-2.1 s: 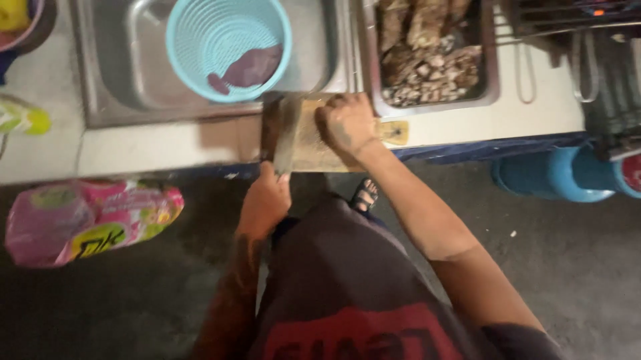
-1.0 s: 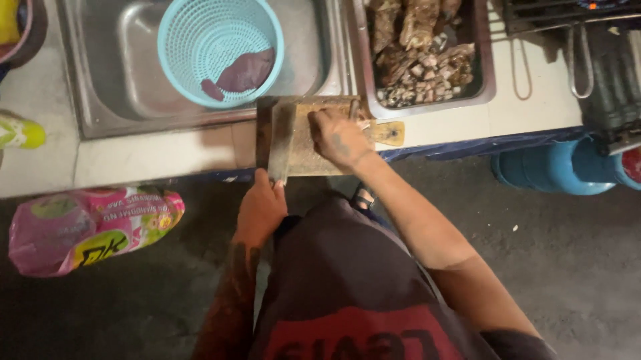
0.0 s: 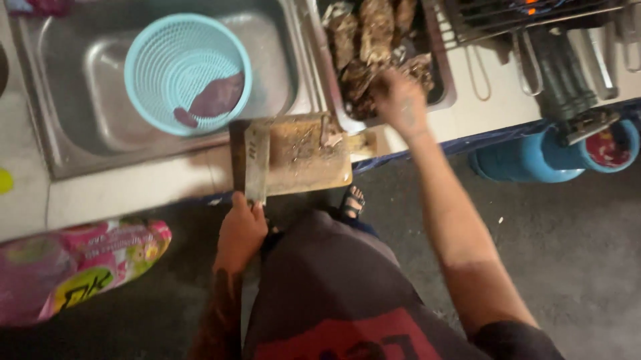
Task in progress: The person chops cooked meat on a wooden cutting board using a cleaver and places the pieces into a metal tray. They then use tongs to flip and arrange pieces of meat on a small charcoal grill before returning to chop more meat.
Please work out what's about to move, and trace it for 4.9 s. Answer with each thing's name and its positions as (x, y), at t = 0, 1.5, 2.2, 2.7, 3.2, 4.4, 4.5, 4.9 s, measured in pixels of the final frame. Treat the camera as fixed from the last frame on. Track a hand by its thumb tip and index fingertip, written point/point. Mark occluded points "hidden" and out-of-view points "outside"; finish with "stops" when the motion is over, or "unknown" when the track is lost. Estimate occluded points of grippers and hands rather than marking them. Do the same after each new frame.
steel cleaver: (256, 163) (256, 165) (294, 160) (296, 162) (306, 132) (294, 163) (296, 154) (305, 134)
chunk of cooked meat: (330, 133) (298, 146) (310, 149) stops
left hand: (258, 207)/(246, 204) (261, 207)/(251, 204) (289, 208)/(279, 200) (287, 211)/(282, 206) (297, 184)/(297, 173) (286, 211)/(278, 200) (293, 201)/(284, 190) (295, 186)/(291, 177)
right hand: (377, 91)/(377, 86) (298, 159)/(304, 137) (301, 156)/(307, 147) (302, 157)/(305, 150) (304, 156)/(308, 150) (302, 156)/(310, 152) (303, 156)/(309, 148) (302, 157)/(307, 147)

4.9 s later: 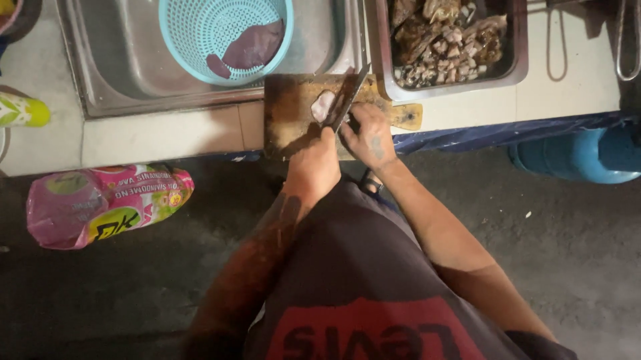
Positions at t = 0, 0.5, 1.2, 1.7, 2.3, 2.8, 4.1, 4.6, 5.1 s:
steel cleaver: (350, 98) (336, 120) (289, 118) (281, 105) (283, 108) (290, 123) (317, 95) (322, 96) (307, 102)
chunk of cooked meat: (350, 118) (350, 115) (355, 108) (359, 102) stops
pale cut pieces of meat: (322, 106) (322, 106) (318, 107) (310, 110) (306, 119) hidden (301, 101) (304, 102) (307, 107)
left hand: (330, 154)/(328, 144) (323, 167)/(317, 157) (281, 165)/(270, 158) (273, 156)/(264, 146) (260, 157)/(256, 147) (261, 168)/(260, 161) (287, 143)/(288, 135) (295, 141)/(292, 134) (286, 150)/(277, 144)
right hand: (341, 123)/(347, 113) (343, 120)/(351, 112) (328, 111)/(315, 96) (311, 122)/(321, 115) (306, 123)/(312, 118) (305, 121)/(314, 122) (309, 120)/(314, 115) (316, 124)/(318, 119) (316, 127)/(325, 118)

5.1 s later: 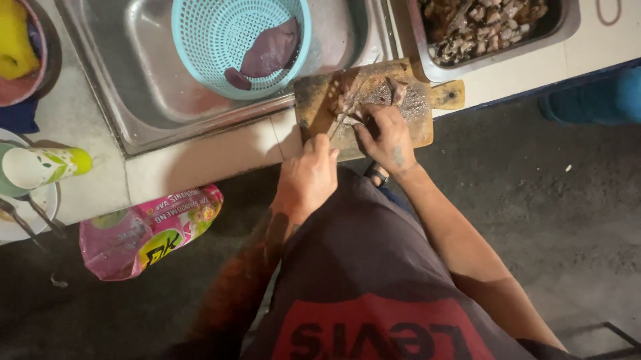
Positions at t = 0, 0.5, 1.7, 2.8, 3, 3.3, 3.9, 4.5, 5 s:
steel cleaver: (350, 103) (351, 110) (354, 119) (279, 131) (278, 128) (283, 125) (306, 96) (311, 127) (377, 89)
pale cut pieces of meat: (346, 106) (344, 103) (339, 102) (339, 102) (339, 102) (339, 102) (339, 106) (339, 113) (392, 76)
left hand: (335, 156)/(325, 151) (330, 163)/(325, 158) (336, 170)/(330, 164) (279, 183)/(269, 182) (276, 178)/(268, 182) (281, 175)/(271, 180) (297, 147)/(288, 141) (305, 167)/(303, 173) (365, 140)/(351, 126)
right hand: (356, 125)/(365, 114) (357, 123)/(370, 99) (364, 119)/(367, 116) (300, 25)/(309, 21) (289, 39)/(301, 35) (296, 29)/(304, 31) (346, 103)/(345, 97) (336, 141)/(345, 97) (384, 97)/(408, 57)

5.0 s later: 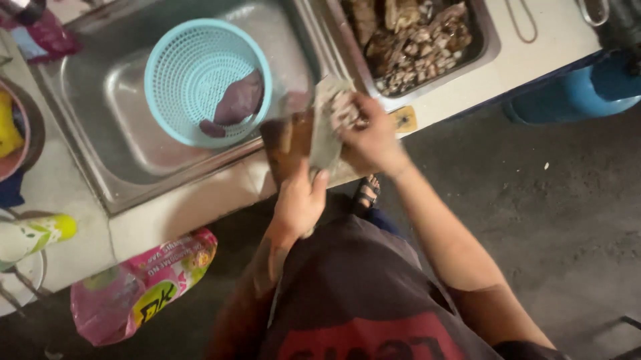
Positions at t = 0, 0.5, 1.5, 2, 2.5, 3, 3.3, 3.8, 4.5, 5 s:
steel cleaver: (329, 125) (441, 16) (307, 147) (330, 149) (335, 123) (332, 146) (336, 125) (331, 136) (343, 133) (336, 146)
pale cut pieces of meat: (345, 111) (435, 36) hidden hidden hidden hidden hidden hidden hidden hidden
left hand: (324, 172)/(313, 161) (421, 71)/(415, 78) (316, 196)/(302, 189) (329, 199)/(319, 193) (329, 175)/(324, 164) (328, 199)/(322, 192) (330, 184)/(328, 170) (333, 183)/(327, 174) (338, 189)/(335, 179) (337, 198)/(329, 193)
right hand: (339, 131)/(355, 94) (465, 31)/(463, 5) (343, 141)/(341, 131) (341, 138)/(342, 135) (342, 140)/(343, 142) (339, 140)/(342, 136) (341, 140)/(342, 138) (343, 140)/(344, 136) (344, 141)/(349, 143) (345, 142)/(351, 143)

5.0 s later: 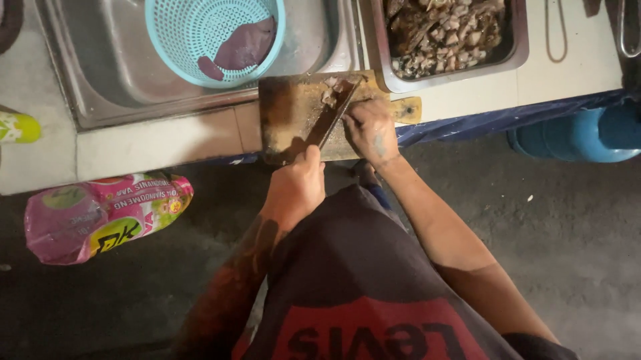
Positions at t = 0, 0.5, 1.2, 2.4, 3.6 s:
steel cleaver: (334, 115) (338, 102) (335, 114) (310, 120) (409, 62)
left hand: (321, 169)/(314, 161) (321, 160)/(312, 149) (325, 161)/(318, 156) (307, 164)/(304, 158) (398, 114)/(382, 114)
right hand: (345, 116)/(350, 118) (348, 117)/(351, 119) (349, 109)/(351, 105) (329, 122)/(331, 81) (487, 36)/(495, 13)

